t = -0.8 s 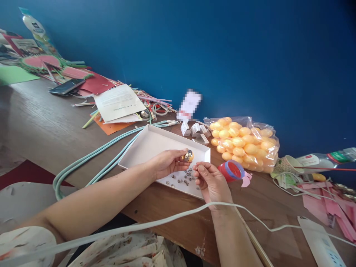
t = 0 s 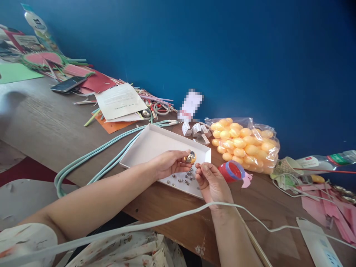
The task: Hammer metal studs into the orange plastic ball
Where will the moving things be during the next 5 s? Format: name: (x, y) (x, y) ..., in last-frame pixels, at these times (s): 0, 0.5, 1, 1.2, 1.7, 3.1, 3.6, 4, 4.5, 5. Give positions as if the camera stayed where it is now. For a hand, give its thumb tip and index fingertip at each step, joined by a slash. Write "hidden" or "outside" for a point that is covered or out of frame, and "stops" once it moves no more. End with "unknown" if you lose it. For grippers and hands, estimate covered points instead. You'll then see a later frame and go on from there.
left hand: (190, 153)/(193, 157) (190, 153)/(193, 158) (193, 154)/(195, 160) (194, 154)/(194, 161) (195, 154)/(195, 161) (197, 154)/(196, 161) (199, 155)/(196, 160) (200, 156)/(196, 161) (200, 158)/(196, 161) (202, 159)/(197, 162)

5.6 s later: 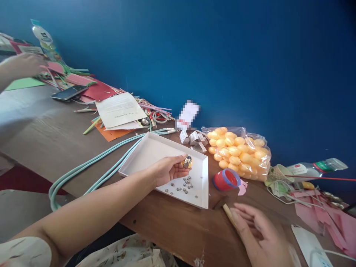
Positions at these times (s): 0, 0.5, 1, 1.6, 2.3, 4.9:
wooden-handled hammer: (235, 225) (218, 217) (203, 210) (200, 208) (199, 205) hidden

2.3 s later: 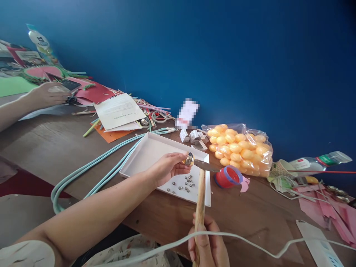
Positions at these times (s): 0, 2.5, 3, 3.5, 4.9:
orange plastic ball with metal studs: (189, 159) (186, 157) (184, 153) stops
left hand: (188, 153)/(191, 161) (187, 148)/(187, 156) stops

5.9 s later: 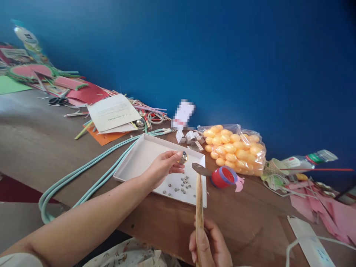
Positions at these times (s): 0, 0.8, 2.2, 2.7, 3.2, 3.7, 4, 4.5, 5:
orange plastic ball with metal studs: (182, 157) (183, 161) (187, 167) (189, 171) (190, 173) stops
left hand: (183, 152)/(183, 158) (184, 156)/(185, 160) (188, 161)/(190, 161) (192, 163)/(194, 167) (193, 164)/(193, 170) stops

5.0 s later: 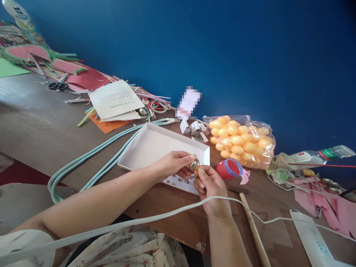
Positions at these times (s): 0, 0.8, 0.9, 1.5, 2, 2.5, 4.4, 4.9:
orange plastic ball with metal studs: (195, 165) (194, 165) (194, 165) (194, 166) (194, 166) (194, 166) (195, 162) (193, 158)
wooden-handled hammer: (253, 225) (253, 225) (253, 225) (253, 225) (253, 225) (253, 225) (222, 220) (209, 205)
right hand: (200, 169)/(200, 171) (200, 169)/(200, 171) (200, 169)/(201, 171) (200, 169)/(200, 171) (199, 169)/(201, 171) (198, 168)/(201, 164) (230, 238)/(220, 230) (212, 218)/(206, 212)

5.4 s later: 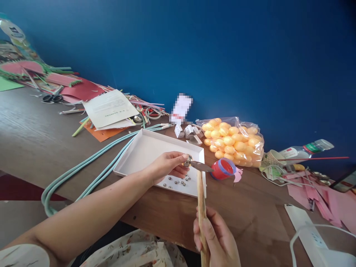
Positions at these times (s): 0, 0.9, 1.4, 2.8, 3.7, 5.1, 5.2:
wooden-handled hammer: (202, 205) (201, 204) (199, 203) (198, 202) (201, 202) (214, 207) (227, 214)
right hand: (204, 218)/(199, 213) (206, 215)/(198, 211) (204, 213)/(197, 211) (203, 212)/(197, 208) (203, 211)/(196, 207) (217, 223)/(215, 215) (230, 233)/(233, 226)

